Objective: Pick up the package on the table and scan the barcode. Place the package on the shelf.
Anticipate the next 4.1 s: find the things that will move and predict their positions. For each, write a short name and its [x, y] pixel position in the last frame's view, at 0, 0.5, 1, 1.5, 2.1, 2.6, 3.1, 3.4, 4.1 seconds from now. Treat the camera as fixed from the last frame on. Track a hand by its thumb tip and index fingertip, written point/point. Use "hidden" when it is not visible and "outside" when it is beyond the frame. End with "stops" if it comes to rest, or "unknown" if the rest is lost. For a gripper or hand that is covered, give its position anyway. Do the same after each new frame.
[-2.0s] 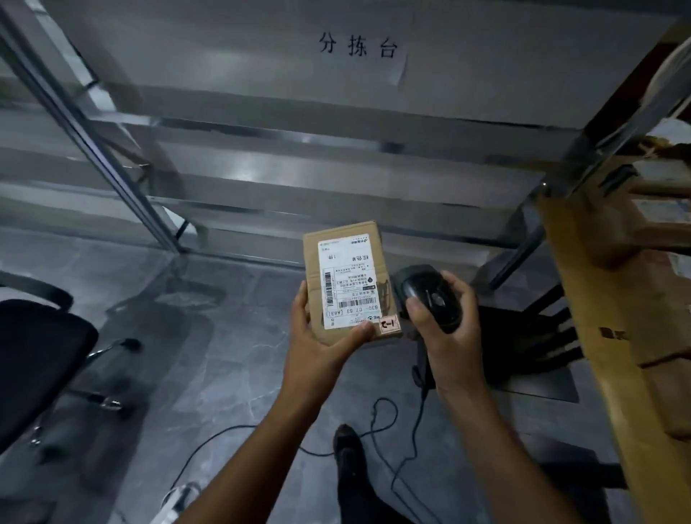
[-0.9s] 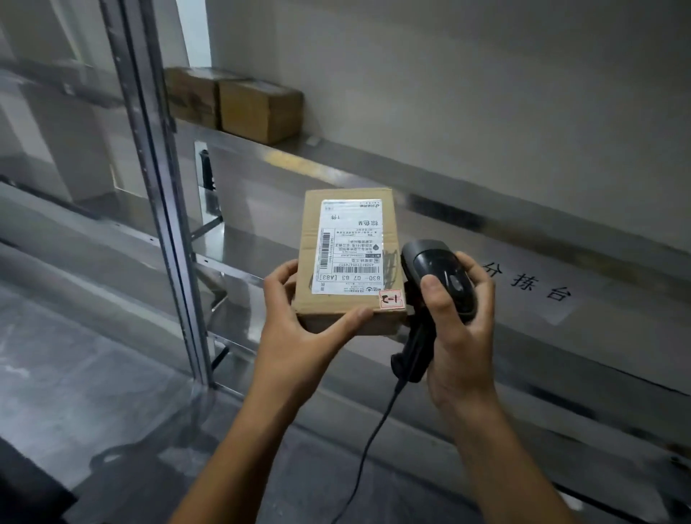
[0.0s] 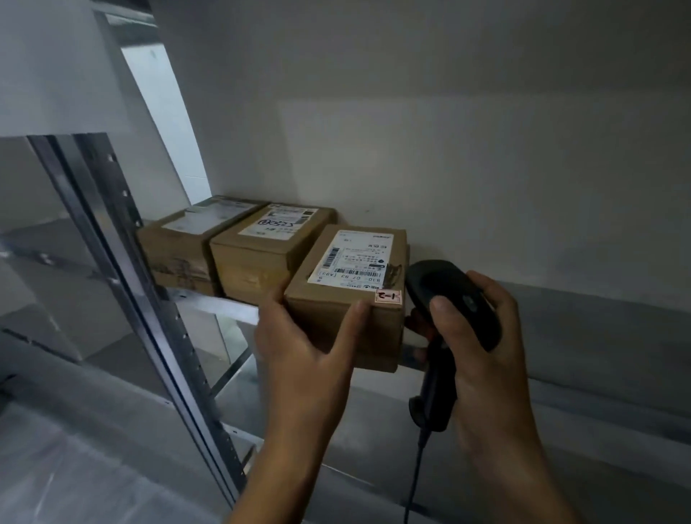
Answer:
black corded barcode scanner: [448, 322] [422, 294] [533, 414] hidden hidden hidden hidden hidden hidden
cardboard box with white shipping label: [351, 290] [336, 255] [320, 265] hidden hidden hidden hidden hidden hidden
left hand: [365, 303]/[289, 266] [375, 277]/[345, 239] [430, 327]/[404, 266] unknown
right hand: [431, 299]/[465, 270] [405, 272]/[440, 246] [512, 390]/[582, 357] unknown

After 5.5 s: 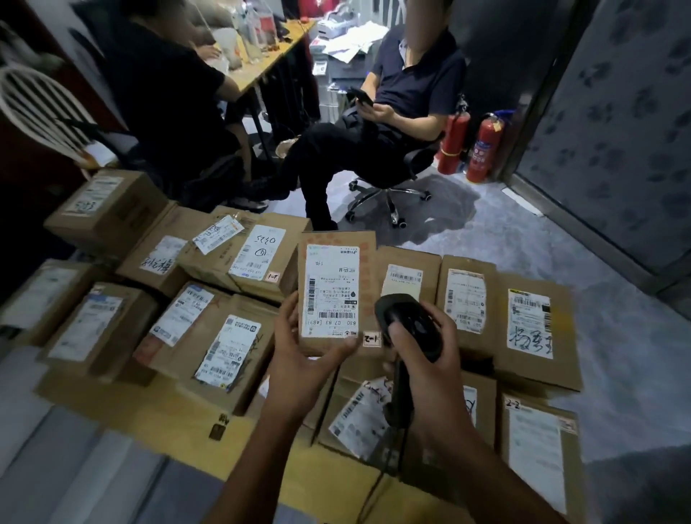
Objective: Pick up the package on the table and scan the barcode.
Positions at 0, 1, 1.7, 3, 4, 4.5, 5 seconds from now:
black corded barcode scanner: [408, 337] outside outside hidden hidden hidden hidden
cardboard box with orange print and white label: [337, 292] outside outside hidden hidden hidden hidden
left hand: [357, 344]/[305, 293] outside outside unknown
right hand: [394, 327]/[417, 302] outside outside unknown

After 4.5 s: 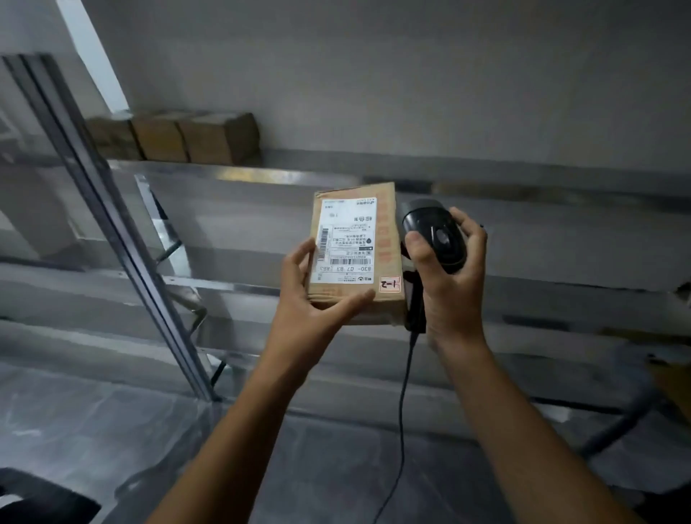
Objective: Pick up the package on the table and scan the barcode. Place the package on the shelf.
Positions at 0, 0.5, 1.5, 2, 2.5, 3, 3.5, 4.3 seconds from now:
black corded barcode scanner: [432, 244] [322, 155] [289, 135] [297, 146] [311, 208] [452, 372] outside hidden
cardboard box with orange print and white label: [356, 251] [263, 162] [251, 134] [253, 130] [244, 135] hidden hidden hidden
left hand: [375, 296]/[317, 237] [277, 195]/[238, 154] [260, 141]/[247, 125] [265, 131]/[260, 126] [283, 196]/[282, 178] [369, 366]/[386, 345] outside outside
right hand: [411, 235]/[445, 213] [298, 143]/[336, 133] [277, 123]/[298, 118] [288, 137]/[305, 126] [300, 195]/[333, 195] [448, 353]/[488, 364] outside unknown

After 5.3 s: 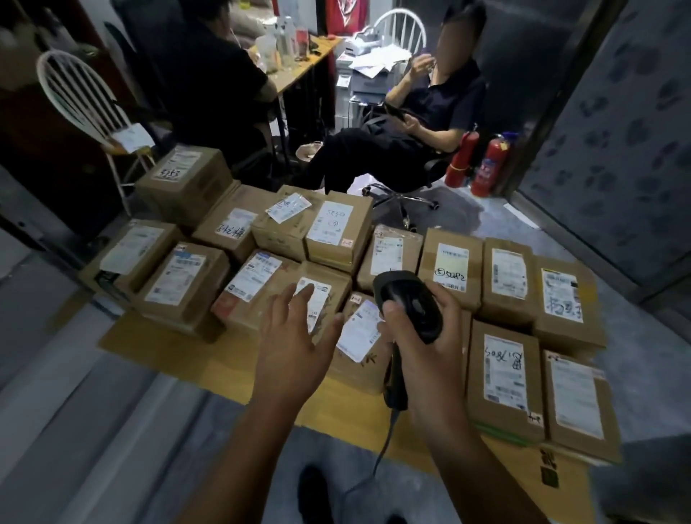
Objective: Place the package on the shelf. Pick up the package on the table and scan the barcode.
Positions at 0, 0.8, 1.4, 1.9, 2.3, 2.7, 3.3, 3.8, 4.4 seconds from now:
black corded barcode scanner: [406, 316] [378, 230] [372, 239] [385, 245] [390, 275] [374, 402] outside outside hidden
cardboard box with label marked 0325: [339, 230] [339, 230] [339, 230] [348, 226] [331, 244] [259, 345] outside outside hidden
left hand: [337, 314]/[309, 288] [336, 226]/[318, 217] [342, 245]/[318, 222] [357, 250]/[317, 215] [344, 290]/[301, 249] [315, 425]/[202, 363] outside outside unknown
right hand: [390, 307]/[421, 281] [365, 224]/[392, 212] [360, 228]/[381, 228] [378, 237]/[394, 231] [379, 268]/[399, 248] [349, 410]/[375, 341] outside/[432, 459] outside unknown

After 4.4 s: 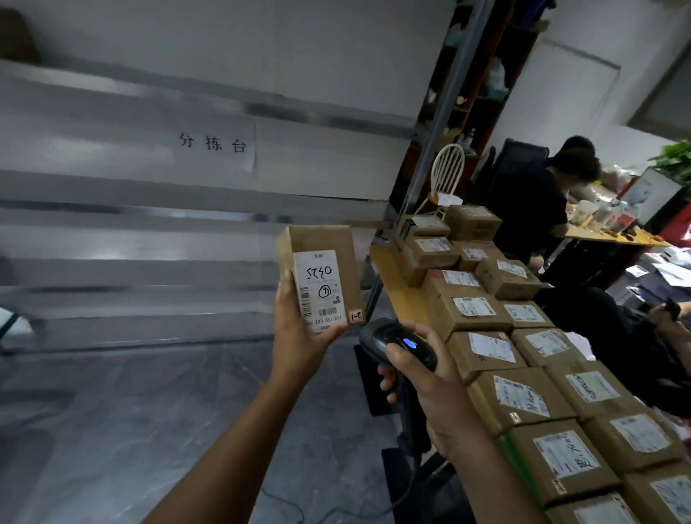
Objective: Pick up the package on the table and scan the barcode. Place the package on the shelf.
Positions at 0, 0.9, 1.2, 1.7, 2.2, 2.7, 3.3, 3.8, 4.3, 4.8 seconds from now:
black corded barcode scanner: [399, 354] [271, 358] [214, 299] [162, 139] [57, 45] [38, 33] [68, 36] [68, 37] [61, 43] [94, 117]
cardboard box with label marked 0325: [322, 279] [211, 358] [159, 302] [102, 129] [0, 38] [2, 38] [18, 27] [26, 28] [20, 29] [20, 29]
left hand: [348, 323]/[286, 267] [225, 411]/[166, 359] [176, 334]/[116, 294] [107, 155]/[64, 122] outside outside [32, 24]/[9, 6] [34, 22]/[19, 15] [18, 33]/[18, 18] [78, 142]/[106, 147]
right hand: [381, 349]/[395, 326] [249, 354]/[281, 327] [196, 292]/[229, 279] [141, 131]/[175, 125] [28, 27]/[72, 25] [11, 14]/[54, 17] [52, 20]/[81, 22] [55, 25]/[77, 20] [50, 31]/[74, 28] [90, 106]/[114, 107]

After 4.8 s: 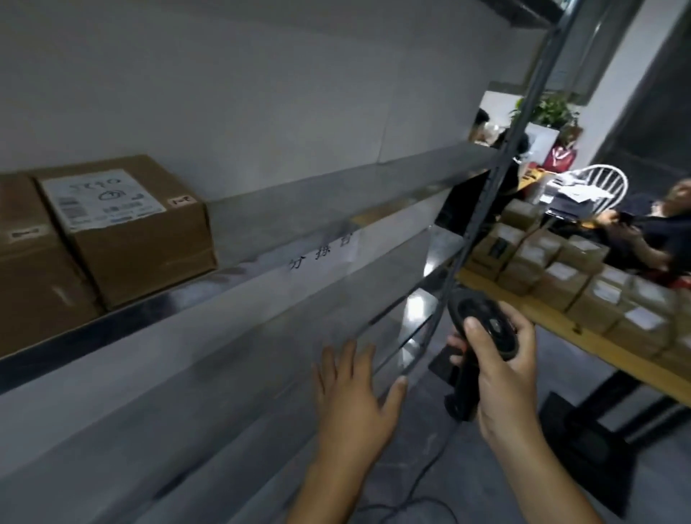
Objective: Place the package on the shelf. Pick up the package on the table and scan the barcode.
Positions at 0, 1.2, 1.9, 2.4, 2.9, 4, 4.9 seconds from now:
black corded barcode scanner: [480, 333] outside outside outside outside [580, 261] [566, 259]
left hand: [401, 378]/[373, 351] outside outside outside/[678, 286] [669, 270]/[628, 263] [551, 262]/[533, 260] [549, 263]/[527, 252]
right hand: [468, 319]/[495, 301] outside outside outside outside [574, 256]/[580, 255] [562, 252]/[569, 257]

